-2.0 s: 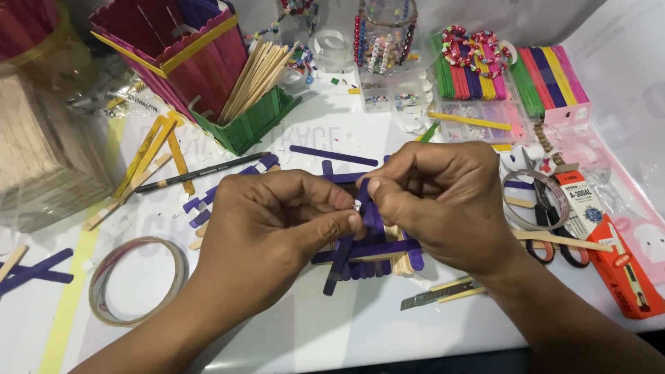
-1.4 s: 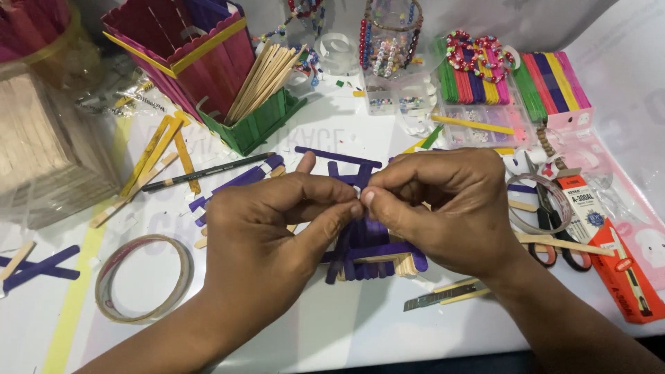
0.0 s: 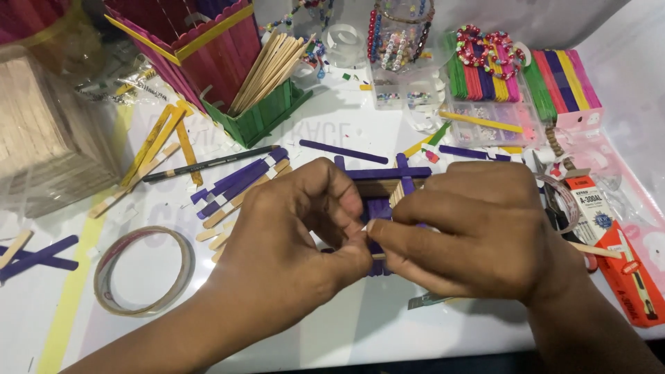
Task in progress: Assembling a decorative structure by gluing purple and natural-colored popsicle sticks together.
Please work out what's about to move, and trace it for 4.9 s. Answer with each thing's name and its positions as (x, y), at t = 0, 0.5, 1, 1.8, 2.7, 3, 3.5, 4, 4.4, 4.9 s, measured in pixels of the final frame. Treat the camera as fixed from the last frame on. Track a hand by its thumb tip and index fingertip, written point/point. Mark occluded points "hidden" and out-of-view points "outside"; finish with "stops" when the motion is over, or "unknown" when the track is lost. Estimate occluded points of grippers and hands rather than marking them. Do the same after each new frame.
purple popsicle stick with tape: (368, 231) (372, 254) (376, 327) (359, 281) (368, 287) (367, 286) (379, 240) (357, 276) (360, 280) (365, 281)
left hand: (357, 248)/(354, 224) (367, 271)/(347, 227) (387, 332)/(367, 268) (385, 248)/(362, 224) (375, 268)/(386, 271) (368, 266)/(381, 271) (364, 246)/(360, 254) (360, 243)/(360, 253) (361, 245)/(369, 249) (358, 249)/(369, 240)
right hand: (374, 248)/(379, 234) (375, 267)/(386, 254) (405, 299)/(451, 319) (399, 214)/(401, 204) (410, 236)/(414, 228) (406, 233)/(408, 225) (383, 227)/(391, 213) (386, 218)/(387, 196) (389, 215)/(389, 197) (392, 207)/(389, 187)

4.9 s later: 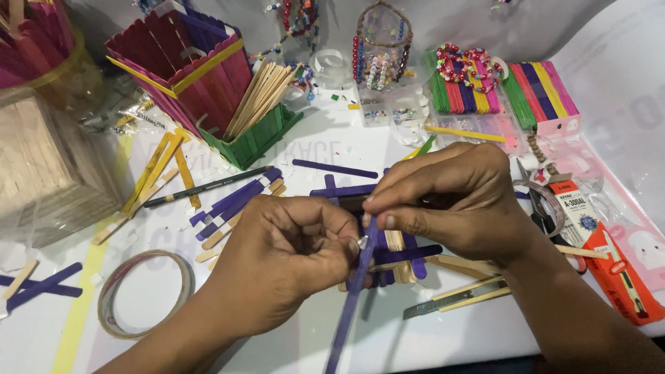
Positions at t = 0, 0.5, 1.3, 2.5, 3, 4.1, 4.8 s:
purple popsicle stick with tape: (353, 294) (338, 291) (352, 298) (302, 255) (354, 231) (280, 204) (275, 251)
left hand: (346, 264)/(357, 255) (355, 229)/(348, 245) (365, 238)/(371, 254) (320, 220)/(329, 198) (351, 218)/(349, 168) (292, 199)/(288, 210) (217, 204)/(228, 209)
right hand: (375, 223)/(371, 204) (382, 223)/(384, 205) (377, 229)/(371, 219) (347, 222)/(358, 261) (378, 199)/(368, 182) (409, 154)/(394, 126) (406, 152)/(397, 137)

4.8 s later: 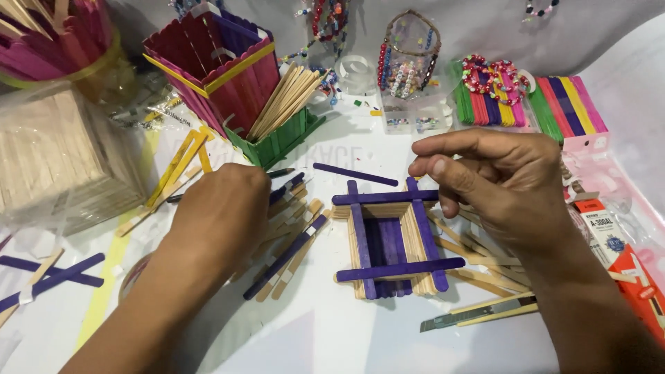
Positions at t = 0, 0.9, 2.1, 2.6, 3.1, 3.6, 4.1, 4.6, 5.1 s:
purple popsicle stick with tape: (279, 192) (362, 194) (344, 290) (362, 281) (363, 312) (369, 290) (388, 256) (397, 246) (395, 241)
left hand: (232, 206)/(242, 211) (317, 253)/(295, 235) (368, 275)/(375, 282) (383, 268)/(374, 279) (388, 292)/(401, 291) (401, 263)/(404, 277) (393, 266)/(394, 276) (398, 252)/(390, 270) (406, 243)/(408, 253)
right hand: (426, 166)/(417, 150) (416, 175)/(407, 170) (393, 259)/(404, 253) (425, 232)/(420, 213) (426, 280)/(407, 253) (410, 248)/(413, 246) (402, 240)/(400, 233) (400, 237)/(399, 231) (412, 234)/(407, 223)

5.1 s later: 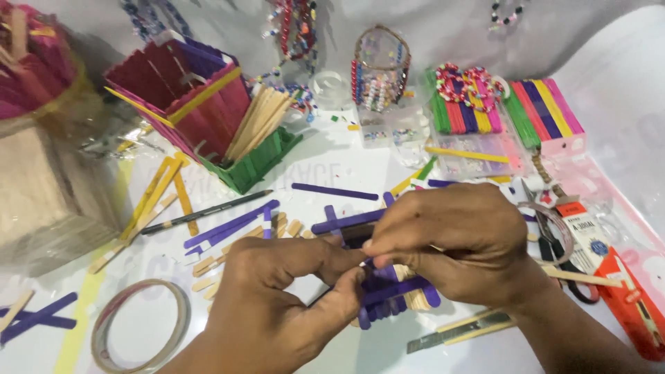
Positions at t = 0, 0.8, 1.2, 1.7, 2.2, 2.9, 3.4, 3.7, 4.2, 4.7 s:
purple popsicle stick with tape: (359, 270) (348, 287) (354, 254) (374, 267) (337, 244) (318, 209) (323, 217) (327, 229) (328, 225) (337, 231)
left hand: (368, 272)/(373, 281) (364, 271)/(360, 276) (355, 265)/(352, 257) (364, 295)/(357, 280) (341, 249)/(333, 244) (339, 248)/(343, 235) (342, 249)/(341, 268) (351, 258)/(348, 281) (351, 258)/(349, 285) (357, 263)/(352, 291)
right hand: (375, 262)/(371, 249) (378, 257)/(362, 205) (361, 241)/(376, 243) (369, 252)/(378, 249) (404, 246)/(381, 221) (384, 294)/(372, 280) (358, 260)/(368, 259) (358, 272)/(371, 277) (369, 278)/(369, 279) (371, 272)/(377, 287)

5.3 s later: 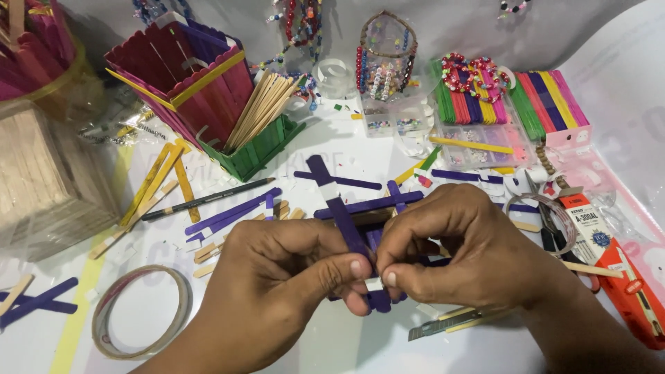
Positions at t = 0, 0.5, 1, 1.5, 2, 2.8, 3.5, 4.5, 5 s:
purple popsicle stick with tape: (348, 226) (346, 216) (336, 212) (346, 227) (345, 223) (334, 219) (338, 209) (329, 217) (320, 219)
left hand: (367, 264)/(365, 280) (369, 259)/(371, 220) (359, 254)/(362, 232) (364, 255)/(364, 245) (367, 265)/(372, 231) (358, 258)/(371, 221) (358, 252)/(369, 224) (353, 246)/(341, 259) (358, 244)/(342, 256)
right hand: (382, 278)/(384, 281) (377, 258)/(390, 268) (376, 264)/(375, 270) (371, 258)/(380, 269) (377, 267)/(389, 274) (381, 262)/(389, 271) (375, 260)/(383, 265) (376, 271)/(388, 270) (368, 265)/(395, 265)

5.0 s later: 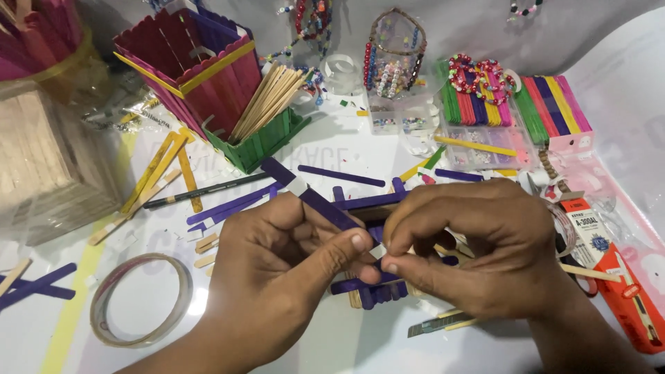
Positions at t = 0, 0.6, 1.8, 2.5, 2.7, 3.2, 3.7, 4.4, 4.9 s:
purple popsicle stick with tape: (328, 211) (332, 217) (352, 226) (353, 218) (357, 208) (351, 206) (346, 203) (360, 208) (389, 193)
left hand: (366, 238)/(348, 249) (367, 238)/(349, 257) (375, 250)/(361, 268) (373, 254)/(379, 236) (368, 247)/(371, 195) (367, 239)/(383, 201) (357, 231)/(373, 195) (370, 244)/(381, 201) (382, 257)/(378, 251)
right hand: (376, 259)/(403, 260) (380, 265)/(393, 256) (378, 254)/(388, 259) (383, 270)/(389, 274) (378, 261)/(382, 267) (379, 251)/(385, 257) (378, 244)/(382, 247) (377, 260)/(388, 262) (382, 246)/(397, 247)

